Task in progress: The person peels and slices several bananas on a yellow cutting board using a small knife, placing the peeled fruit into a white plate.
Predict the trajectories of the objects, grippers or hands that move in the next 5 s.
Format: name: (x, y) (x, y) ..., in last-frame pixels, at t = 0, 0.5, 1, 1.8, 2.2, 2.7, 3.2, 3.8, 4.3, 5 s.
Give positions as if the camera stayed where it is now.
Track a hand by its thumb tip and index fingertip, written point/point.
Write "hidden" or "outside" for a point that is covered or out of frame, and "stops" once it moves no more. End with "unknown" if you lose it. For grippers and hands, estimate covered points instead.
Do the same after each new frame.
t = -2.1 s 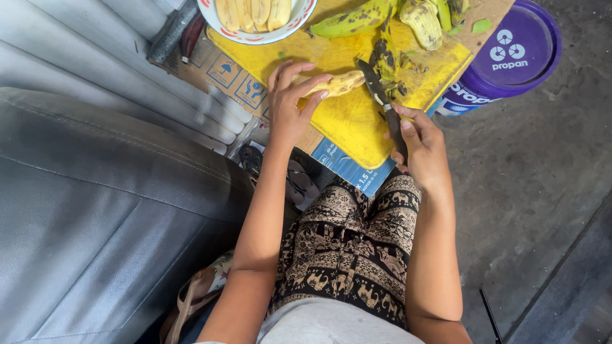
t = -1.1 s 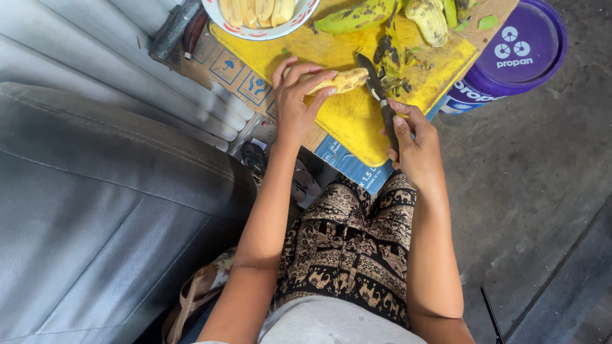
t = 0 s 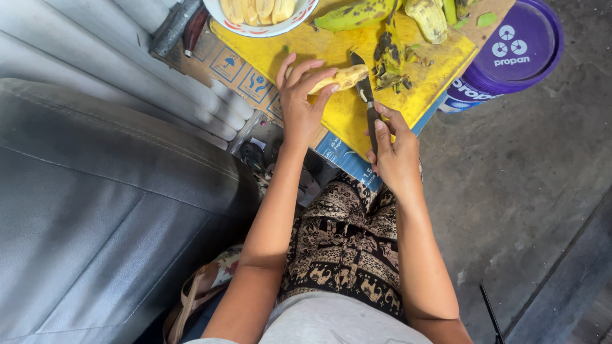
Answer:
small knife with dark handle: (370, 103) (361, 106) (366, 104) (348, 107) (347, 108) (347, 107) (341, 106) (336, 104) (337, 107) (336, 110)
left hand: (335, 88)/(334, 72) (330, 91)/(326, 70) (318, 98)/(311, 74) (319, 97)/(312, 74) (302, 96)/(295, 77) (305, 97)/(299, 81) (305, 97)/(297, 78) (309, 99)/(302, 82) (310, 100)/(304, 82) (307, 100)/(295, 77)
right hand: (378, 123)/(374, 106) (371, 125)/(367, 108) (376, 122)/(371, 108) (357, 125)/(354, 109) (358, 126)/(355, 112) (357, 124)/(353, 110) (346, 125)/(347, 110) (342, 124)/(341, 108) (348, 129)/(349, 116) (343, 131)/(345, 120)

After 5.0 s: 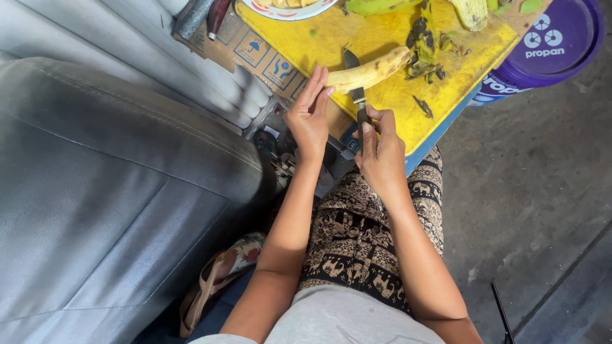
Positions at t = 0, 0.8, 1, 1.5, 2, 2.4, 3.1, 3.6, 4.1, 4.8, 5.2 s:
small knife with dark handle: (360, 101) (353, 103) (347, 97) (343, 98) (341, 102) (339, 100) (321, 113) (358, 138) (424, 106) (424, 101) (426, 100)
peeled banana with brown spots: (367, 75) (375, 81) (373, 80) (376, 80) (382, 79) (379, 70) (375, 60) (357, 43) (356, 55) outside outside
left hand: (329, 90)/(317, 65) (327, 91)/(324, 74) (323, 94)/(319, 72) (324, 101)/(315, 72) (332, 84)/(334, 54) (387, 81)/(420, 51) (368, 76)/(373, 36) (360, 35)/(360, 15) (360, 58)/(364, 41) outside (369, 99)/(361, 58)
right hand: (366, 124)/(368, 112) (354, 127)/(362, 113) (346, 121)/(356, 109) (343, 127)/(353, 116) (338, 129)/(349, 114) (341, 123)/(353, 115) (325, 138)/(331, 125) (369, 159)/(368, 142) (439, 135)/(438, 117) (438, 128)/(439, 108) (438, 127)/(442, 108)

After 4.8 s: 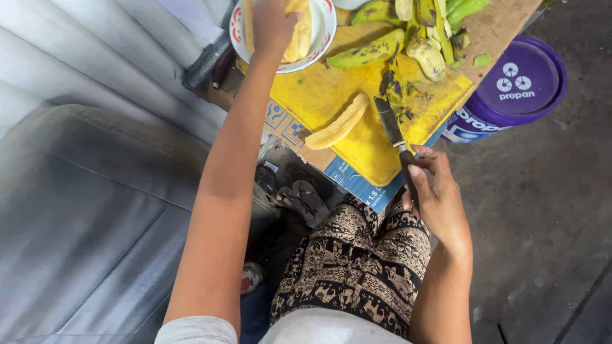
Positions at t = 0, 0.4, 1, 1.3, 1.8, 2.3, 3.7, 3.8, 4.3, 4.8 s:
peeled banana half: (341, 127) (351, 125) (346, 115) (346, 114) (341, 116) (336, 117) (329, 120) (331, 119) (289, 58) (277, 25)
left hand: (298, 15)/(284, 0) (356, 141)/(347, 107) (350, 129)/(354, 100) (358, 124)/(360, 108) (351, 126)/(358, 114) (351, 126)/(358, 115) (328, 129)/(322, 111) (330, 126)/(325, 109) (282, 69)/(284, 56) (271, 32)/(264, 21)
right hand: (413, 167)/(415, 150) (415, 167)/(418, 150) (410, 166)/(412, 153) (400, 165)/(400, 153) (400, 164)/(396, 154) (396, 163)/(394, 153) (408, 165)/(404, 153) (408, 165)/(403, 153) (408, 164)/(402, 152) (406, 162)/(401, 147)

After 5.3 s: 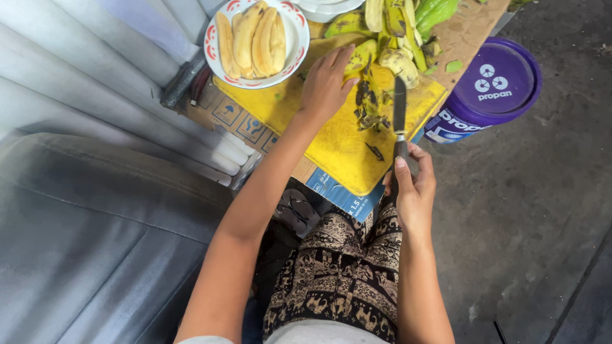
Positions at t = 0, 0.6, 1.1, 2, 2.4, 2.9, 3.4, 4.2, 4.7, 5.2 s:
small knife with dark handle: (400, 132) (389, 137) (355, 142) (350, 145) (330, 156) (337, 148) (369, 69) (349, 87) (333, 131) (327, 139)
whole banana: (352, 61) (313, 93) (295, 139) (300, 154) (303, 140) (298, 153) (298, 163) (296, 152) (306, 149) (285, 158)
narrow strip of banana peel: hidden hidden hidden hidden hidden (323, 160) (341, 116) (362, 86) (358, 89) (358, 89)
left hand: (356, 80)/(352, 43) (312, 108)/(302, 76) (286, 130)/(284, 122) (307, 159)/(285, 126) (272, 121)/(299, 118) (300, 127)/(307, 125) (309, 143)/(313, 134) (288, 137)/(302, 141) (300, 139)/(302, 144) (281, 147)/(277, 144)
right hand: (400, 158)/(404, 146) (394, 162)/(394, 145) (349, 159)/(349, 128) (339, 158)/(345, 140) (332, 175)/(338, 157) (348, 161)/(342, 146) (387, 95)/(382, 81) (332, 106)/(354, 80) (321, 132)/(326, 135) (309, 144)/(315, 147)

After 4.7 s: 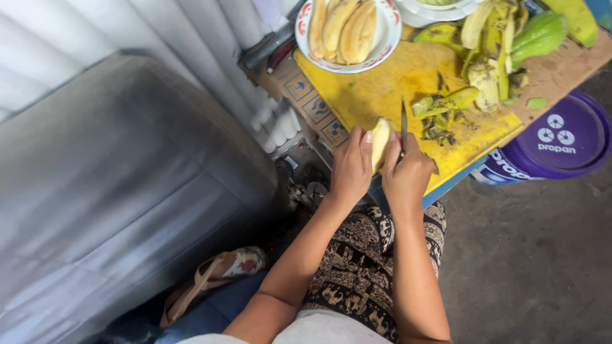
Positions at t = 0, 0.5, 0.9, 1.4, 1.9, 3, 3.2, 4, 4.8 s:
small knife with dark handle: (404, 137) (393, 143) (410, 151) (435, 146) (417, 156) (402, 172) (392, 165) (415, 170) (459, 168)
whole banana: (379, 145) (358, 145) (364, 160) (385, 130) (377, 135) (349, 135) (350, 138) (365, 142) (379, 148)
large green banana peel: hidden hidden hidden (403, 134) (388, 150) (378, 133) (374, 134) (384, 138) (414, 142)
left hand: (370, 135)/(367, 140) (346, 137)/(342, 133) (353, 134)/(356, 133) (386, 148)/(380, 118) (369, 135)/(383, 133) (353, 123)/(364, 116) (355, 127)/(354, 120) (357, 125)/(370, 119) (377, 148)/(377, 131)
right hand: (393, 134)/(394, 138) (374, 142)/(377, 147) (388, 154)/(390, 152) (407, 142)/(405, 143) (391, 153)/(398, 148) (378, 161)/(397, 144) (386, 162)/(394, 143) (401, 158)/(407, 155) (445, 152)/(449, 150)

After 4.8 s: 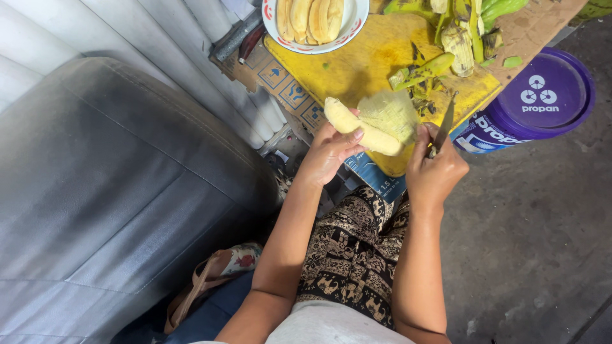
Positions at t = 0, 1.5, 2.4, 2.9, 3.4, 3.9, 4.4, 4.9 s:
small knife with dark handle: (439, 140) (428, 123) (417, 129) (412, 119) (401, 113) (430, 98) (425, 115) (424, 118)
whole banana: (361, 130) (367, 97) (357, 98) (360, 94) (359, 93) (364, 86) (367, 86) (354, 89)
large green banana peel: (392, 119) (451, 49) stops
left hand: (357, 131)/(357, 113) (376, 113)/(385, 80) (361, 115)/(358, 81) (372, 106)/(376, 82) (373, 105)/(375, 82) (353, 100)/(362, 70) (355, 110)/(360, 76) (326, 106)/(332, 69)
right hand: (423, 127)/(428, 124) (426, 128)/(447, 98) (413, 140)/(420, 125) (414, 138)/(421, 114) (400, 138)/(407, 115) (432, 111)/(433, 93) (423, 144)/(436, 111) (421, 141)/(430, 118)

